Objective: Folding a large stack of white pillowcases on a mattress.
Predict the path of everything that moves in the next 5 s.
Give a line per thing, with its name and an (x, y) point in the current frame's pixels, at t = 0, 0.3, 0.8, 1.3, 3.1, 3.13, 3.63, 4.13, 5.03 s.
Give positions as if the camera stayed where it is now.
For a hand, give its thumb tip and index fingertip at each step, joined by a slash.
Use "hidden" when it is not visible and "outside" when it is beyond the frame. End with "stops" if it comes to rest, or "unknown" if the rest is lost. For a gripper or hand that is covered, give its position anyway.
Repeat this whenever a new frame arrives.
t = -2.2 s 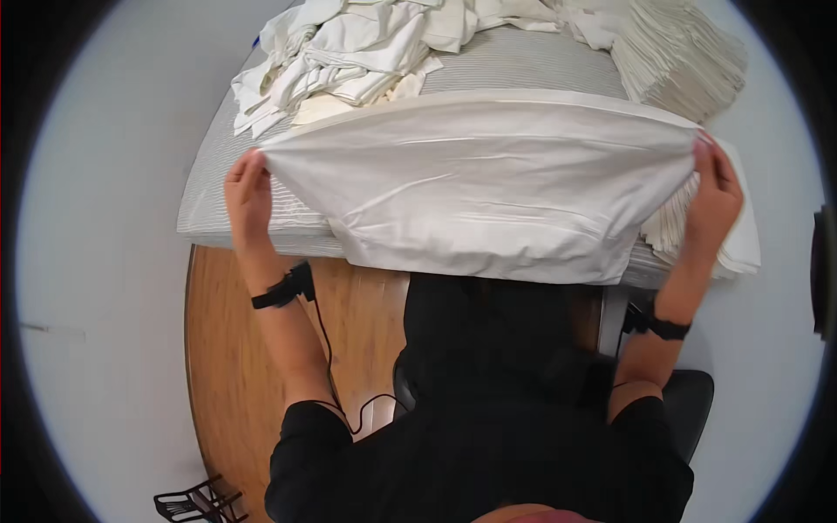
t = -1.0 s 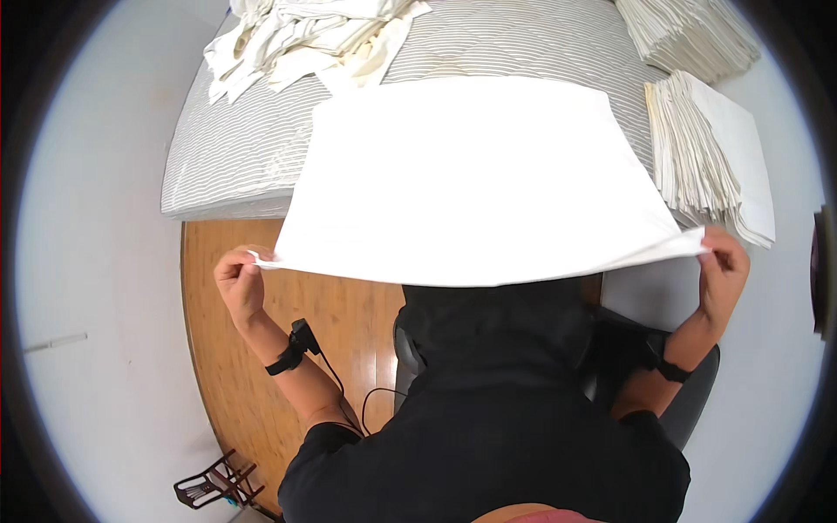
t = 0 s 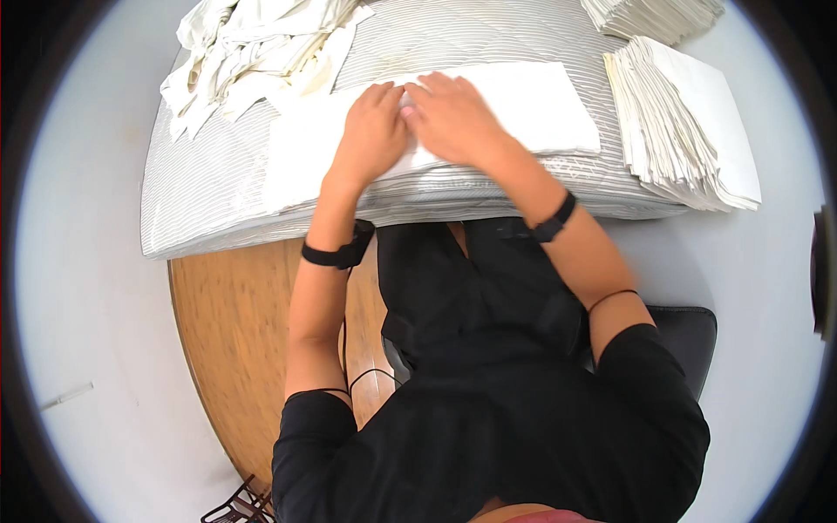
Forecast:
white pillowcase: (438, 120) (430, 124) (423, 127) (433, 129) (419, 143) (415, 144) (366, 146) (354, 162) (343, 154)
left hand: (398, 110)/(396, 88) (324, 159)/(310, 136) (296, 206)/(289, 172) (261, 197)/(259, 186) (282, 163)/(287, 173) (282, 163)/(287, 174) (286, 167)/(290, 164) (300, 159)/(299, 164) (278, 169)/(279, 175)
right hand: (421, 108)/(425, 86) (520, 115)/(530, 86) (581, 160)/(575, 125) (605, 141)/(595, 118) (571, 80)/(560, 78) (562, 68)/(546, 66) (279, 190)/(302, 188) (414, 130)/(415, 135) (437, 122)/(442, 127)

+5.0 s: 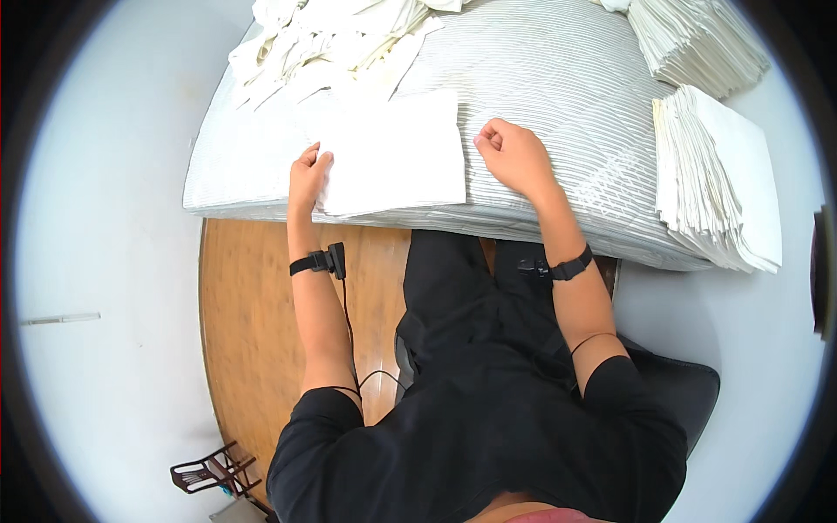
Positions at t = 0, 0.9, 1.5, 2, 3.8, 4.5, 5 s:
white pillowcase: (392, 154) (409, 158) (408, 157) (407, 159) (580, 161) (737, 175) (738, 181)
left hand: (329, 156)/(329, 162) (458, 103)/(434, 105) (449, 114)/(425, 118) (450, 111)/(442, 65) (490, 82)/(494, 84) (739, 100)/(727, 81) (727, 123)/(716, 106)
right hand: (484, 140)/(488, 145) (475, 174)/(475, 180) (474, 178)/(474, 185) (475, 171)/(479, 181) (697, 203)/(645, 137) (776, 234)/(769, 213) (762, 247)/(771, 251)

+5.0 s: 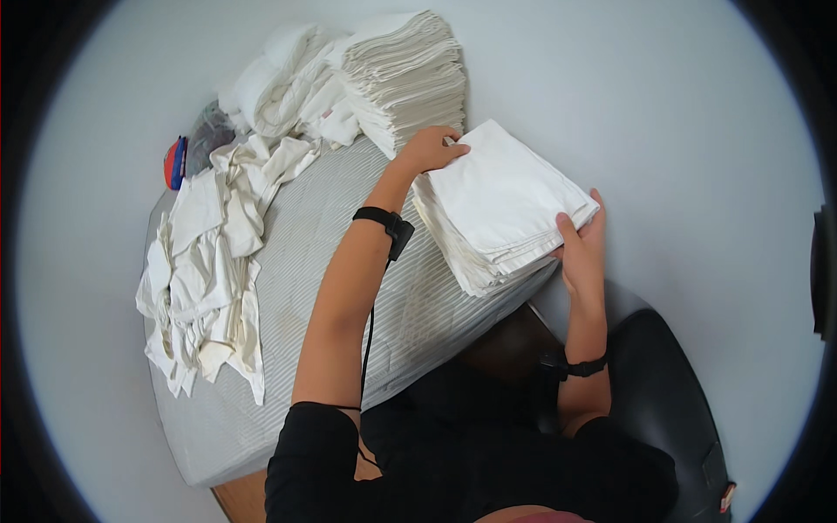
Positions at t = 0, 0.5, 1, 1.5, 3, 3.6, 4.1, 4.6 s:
white pillowcase: (507, 190) (506, 200) (508, 202) (517, 203) (487, 202) stops
yellow-stained white pillowcase: (235, 346) (235, 346) (235, 346) (235, 346) (235, 346) (236, 361) (283, 368) (312, 399)
left hand: (470, 150)/(457, 143) (524, 180)/(513, 155) (528, 180)/(509, 146) (533, 183)/(512, 149) (295, 292)/(283, 283) (310, 372)/(310, 381) (385, 399)/(394, 408) (346, 406)/(348, 394)
right hand: (564, 213)/(583, 193) (554, 188)/(571, 170) (564, 193)/(579, 184) (501, 257)/(539, 201) (502, 218)/(529, 187) (362, 348)/(369, 349) (364, 339)/(372, 337) (335, 342)/(353, 333)

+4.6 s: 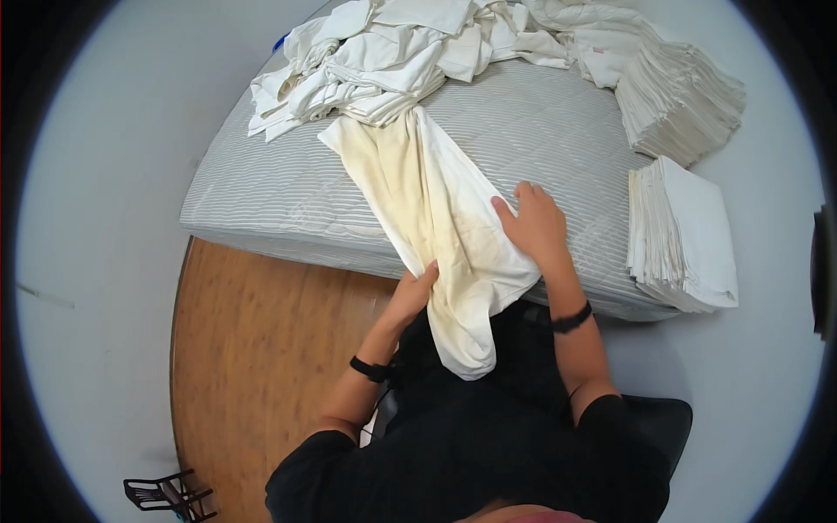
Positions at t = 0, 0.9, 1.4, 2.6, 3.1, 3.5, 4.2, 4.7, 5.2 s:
yellow-stained white pillowcase: (438, 229) (444, 250) (453, 222) (478, 229) (489, 226) (495, 235) (494, 249) (489, 255) (496, 259)
left hand: (434, 264)/(438, 257) (364, 155)/(376, 160) (361, 101)/(381, 105) (394, 135)/(398, 122) (377, 165)/(386, 182) (362, 212)/(404, 216) (352, 276)/(374, 260) (343, 271)/(343, 241) (375, 331)/(376, 335)
right hand: (497, 203)/(513, 211) (497, 164)/(492, 172) (544, 103)/(537, 103) (596, 138)/(601, 151) (590, 213)/(584, 226) (605, 281)/(596, 278) (592, 337)/(586, 338) (590, 350)/(585, 352) (583, 378)/(581, 368)

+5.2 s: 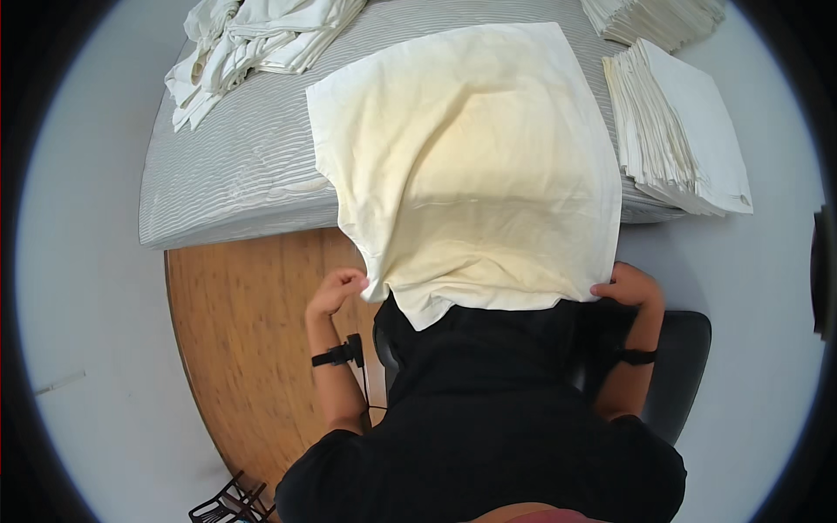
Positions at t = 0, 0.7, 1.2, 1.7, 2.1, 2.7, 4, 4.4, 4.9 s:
yellow-stained white pillowcase: (471, 177) (462, 176) (467, 167) (452, 173) (456, 182) (431, 98) (433, 149) (433, 167) (422, 161)
left hand: (358, 285)/(362, 288) (309, 102)/(302, 117) (290, 83)/(288, 89) (331, 256)/(351, 241) (355, 296)/(359, 284) (288, 162)/(286, 153) (271, 242)/(274, 238) (292, 262)/(299, 267) (276, 201)/(279, 191)
right hand: (593, 294)/(588, 282) (596, 276)/(588, 267) (592, 290)/(586, 276) (632, 259)/(614, 228) (599, 302)/(580, 280) (589, 152)/(599, 133) (611, 210)/(605, 212) (604, 243)/(596, 245) (580, 181)/(587, 187)

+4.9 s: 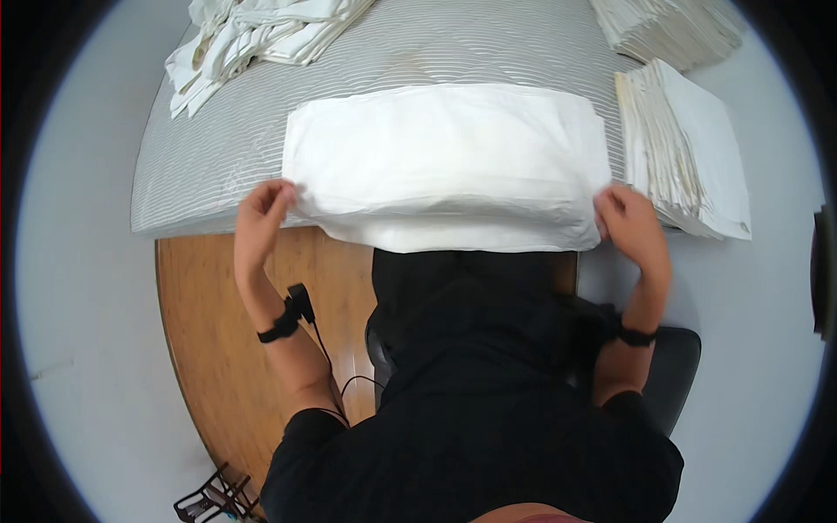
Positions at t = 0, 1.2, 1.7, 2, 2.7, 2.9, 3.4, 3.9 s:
yellow-stained white pillowcase: (447, 167) (455, 165) (452, 163) (455, 159) (466, 187) (477, 92) (459, 85) (453, 168)
left hand: (289, 193)/(292, 183) (306, 109)/(305, 111) (302, 105)/(303, 108) (291, 99)/(294, 100) (145, 115)/(156, 98) (166, 27)/(174, 20) (201, 196)/(204, 182) (249, 188)/(250, 180)
right hand: (597, 201)/(601, 207) (597, 99)/(596, 98) (588, 102)/(587, 102) (590, 85)/(589, 85) (745, 104)/(738, 94) (722, 22)/(714, 16) (695, 168)/(694, 153) (650, 140)/(649, 136)

